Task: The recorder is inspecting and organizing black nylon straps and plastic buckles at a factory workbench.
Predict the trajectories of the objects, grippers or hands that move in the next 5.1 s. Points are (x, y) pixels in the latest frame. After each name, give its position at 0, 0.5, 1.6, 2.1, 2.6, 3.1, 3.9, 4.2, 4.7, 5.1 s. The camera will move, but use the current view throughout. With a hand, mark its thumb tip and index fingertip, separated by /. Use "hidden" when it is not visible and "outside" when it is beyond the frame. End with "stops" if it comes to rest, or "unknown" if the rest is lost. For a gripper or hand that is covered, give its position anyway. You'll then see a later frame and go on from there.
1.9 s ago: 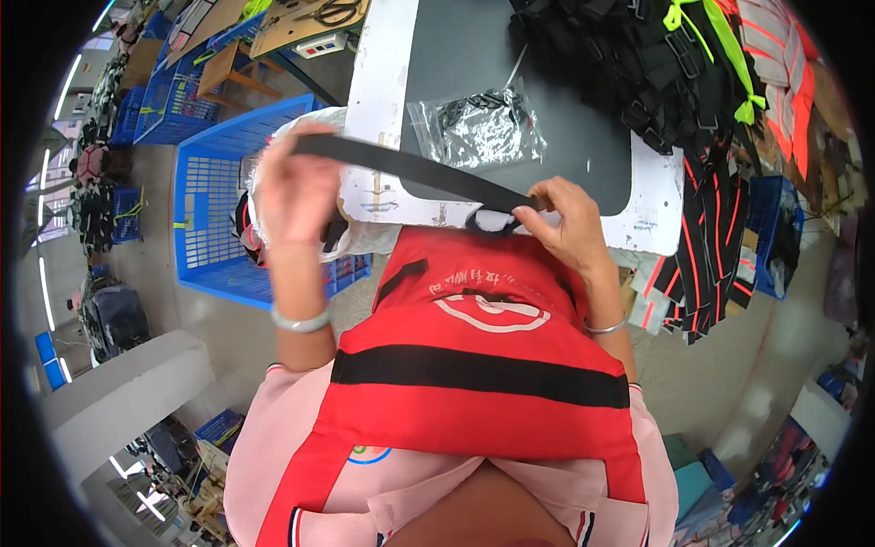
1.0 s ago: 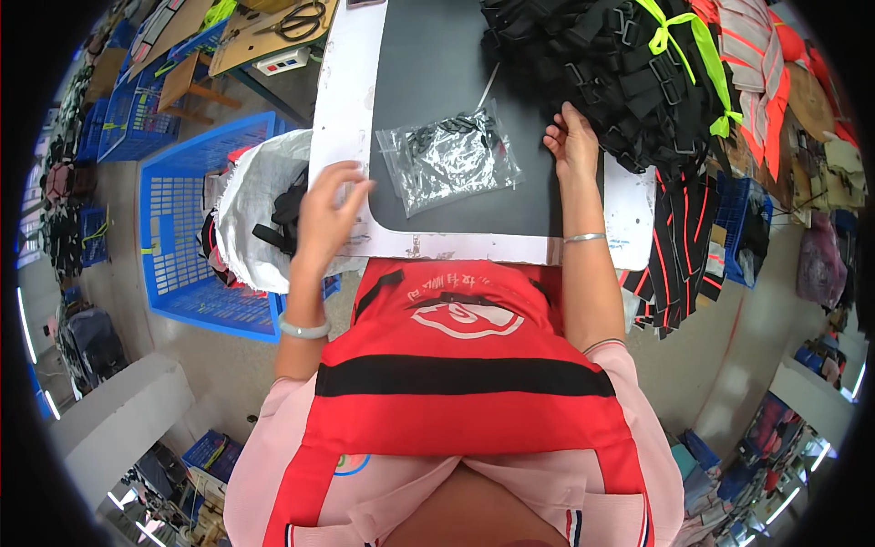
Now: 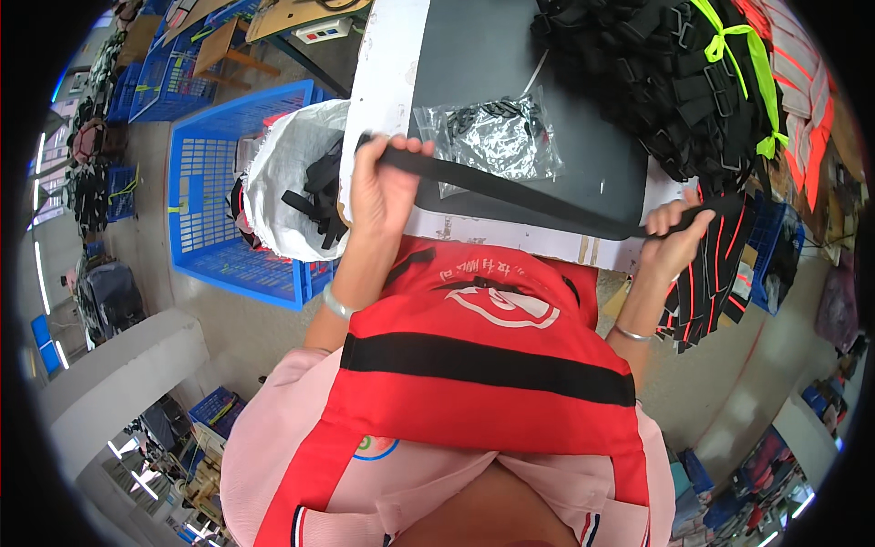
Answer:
black nylon strap: (540, 202) (508, 243) (490, 233) (502, 230) (501, 240) (497, 244) (524, 223) (585, 206) (541, 212) (537, 232)
small black plastic buckle: hidden (478, 114) (505, 165) (508, 163) (523, 181) hidden hidden hidden hidden hidden
left hand: (380, 142)/(387, 139) (470, 125)/(464, 116) (500, 171)/(501, 176) (507, 165)/(512, 158) (519, 177)/(522, 172) (495, 153)/(511, 177) (524, 226)/(529, 190) (518, 217)/(520, 186) (523, 220)/(528, 190) (518, 237)/(536, 210)
right hand: (713, 212)/(684, 190) (553, 198)/(549, 204) (533, 181)/(536, 177) (534, 175)/(533, 179) (533, 193)/(540, 194) (530, 195)/(528, 193) (566, 205)/(554, 187) (732, 208)/(729, 197) (558, 200)/(566, 212) (554, 226)/(563, 238)

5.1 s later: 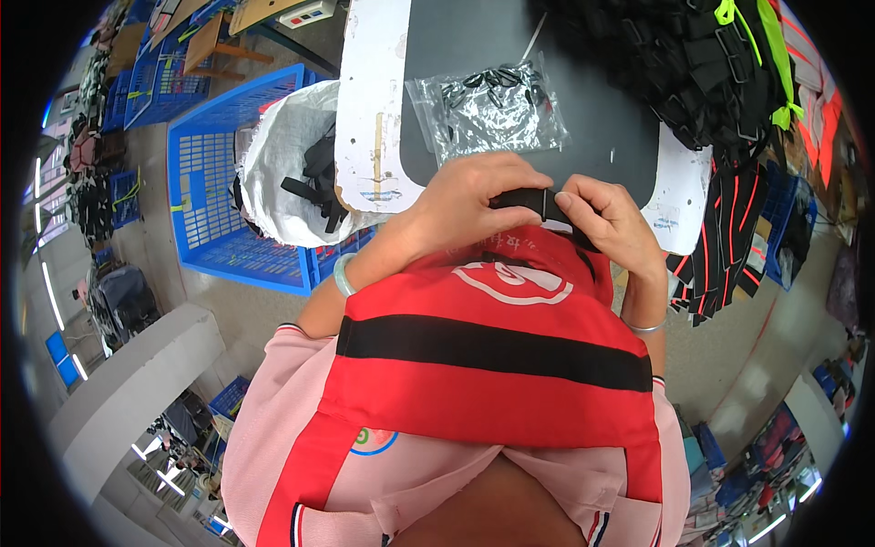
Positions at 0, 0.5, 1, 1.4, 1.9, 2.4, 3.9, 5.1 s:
black nylon strap: (544, 205) (544, 212) (539, 200) (532, 188) (415, 171) (318, 171) hidden hidden
left hand: (524, 214)/(542, 184) (531, 222)/(553, 192) (547, 196)/(535, 172) (526, 179)/(518, 183) (203, 164)/(210, 150) (279, 165)/(276, 169) (520, 136)/(517, 108) (505, 108)/(501, 97)
right hand: (562, 200)/(572, 213) (566, 203)/(576, 218) (564, 151)/(552, 156) (564, 182)/(573, 153) (568, 185)/(566, 145) (619, 46)/(613, 53) (593, 168)/(578, 174) (587, 177)/(581, 191)

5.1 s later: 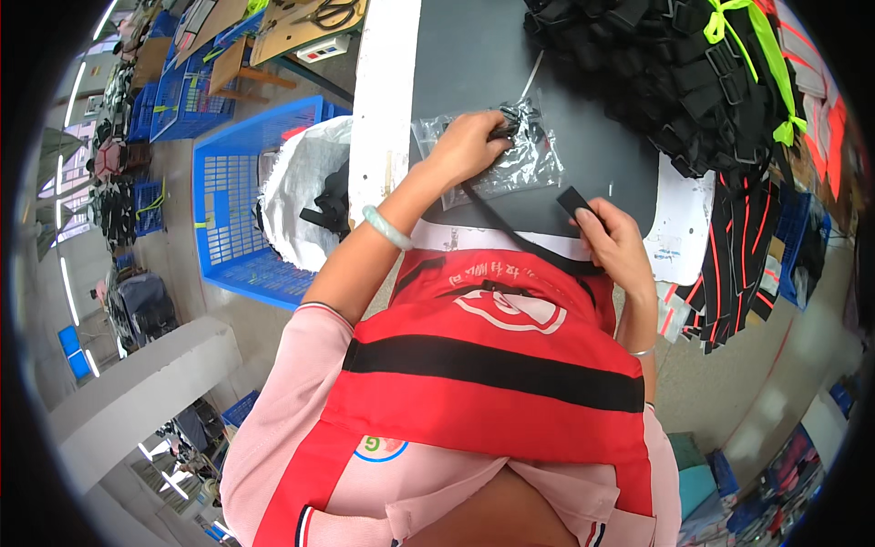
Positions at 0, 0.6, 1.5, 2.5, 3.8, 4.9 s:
black nylon strap: (526, 246) (513, 250) (515, 252) (540, 235) (541, 235) (265, 214)
small black plastic buckle: (507, 129) (525, 163) hidden hidden hidden hidden
left hand: (506, 145)/(502, 134) (520, 167)/(518, 160) (529, 183)/(530, 179) (538, 245)/(546, 206) (534, 251)/(532, 219) (135, 250)/(142, 240)
right hand: (582, 212)/(578, 226) (545, 186)/(553, 192) (536, 194)/(543, 178) (561, 224)/(550, 211) (546, 210)/(557, 224) (631, 125)/(629, 115)

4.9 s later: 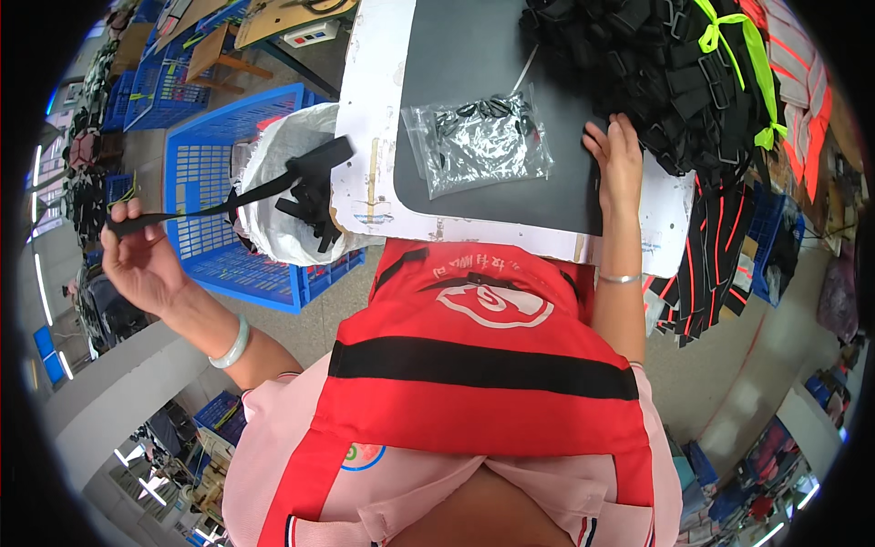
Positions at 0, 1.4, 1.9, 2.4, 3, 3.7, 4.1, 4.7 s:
black nylon strap: hidden (501, 182) (535, 255) (519, 238) (525, 246) (522, 241) (511, 230) (513, 235)
small black plastic buckle: hidden hidden hidden hidden (495, 129) (507, 164) stops
left hand: (108, 234)/(116, 223) (321, 143)/(328, 142) (528, 132)/(522, 116) (488, 139)/(482, 124) (484, 138)/(479, 123) (502, 159)/(503, 151) (496, 167)/(507, 158) (496, 175)/(507, 164)
right hand: (617, 124)/(614, 114) (724, 206)/(716, 204) (596, 192)/(580, 197) (547, 147)/(558, 146) (557, 161)/(568, 163) (546, 169)/(553, 168) (534, 179)/(537, 175) (532, 184)/(537, 179)

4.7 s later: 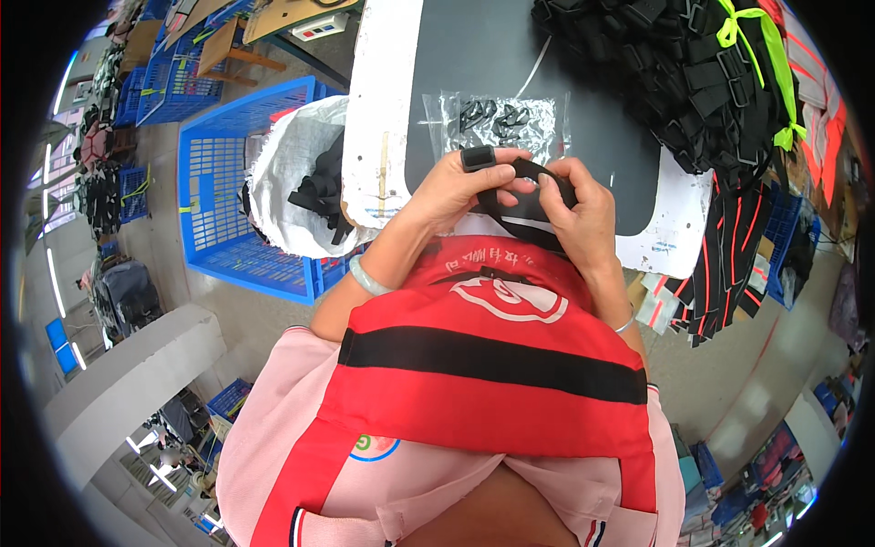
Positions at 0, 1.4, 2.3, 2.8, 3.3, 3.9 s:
black nylon strap: (526, 232) (533, 238) (548, 218) (599, 186) (536, 210) (539, 233)
left hand: (509, 170)/(522, 159) (485, 129)/(515, 171) (544, 201)/(536, 183) (510, 196)/(509, 170) (524, 224)/(528, 194) (521, 240)/(529, 212)
right hand: (547, 181)/(552, 175) (563, 174)/(556, 182) (568, 186)/(553, 178) (777, 241)/(779, 222) (551, 211)/(566, 221) (551, 218)/(567, 231)

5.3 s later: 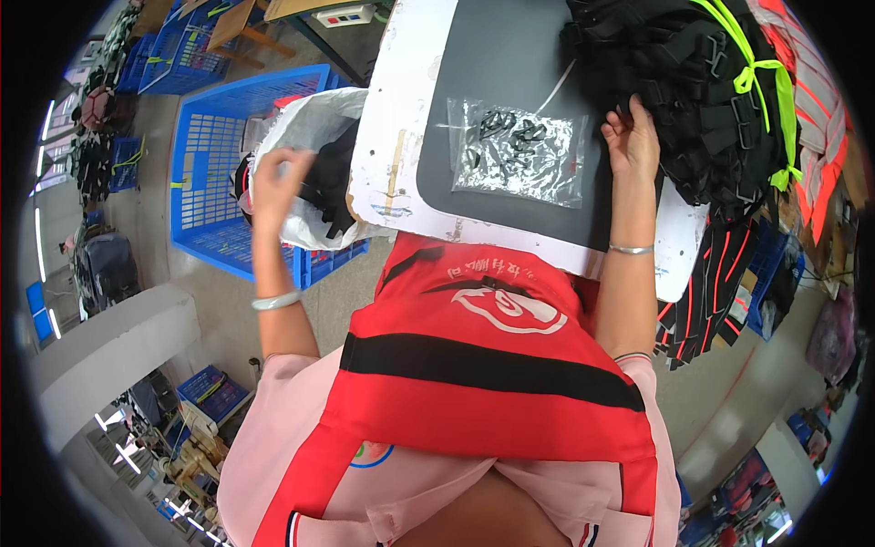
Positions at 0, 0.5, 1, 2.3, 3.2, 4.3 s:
black nylon strap: hidden (579, 168) (564, 215) (498, 244) (489, 229) (551, 254)
left hand: (304, 158)/(296, 161) (529, 215)/(529, 199) (416, 190)/(421, 186) (503, 153)/(507, 168) (520, 171)/(528, 162) (532, 144)/(534, 157)
right hand: (634, 95)/(630, 103) (552, 210)/(553, 195) (783, 251)/(775, 242) (533, 184)/(543, 184) (540, 183)/(541, 185) (549, 184)/(549, 192)

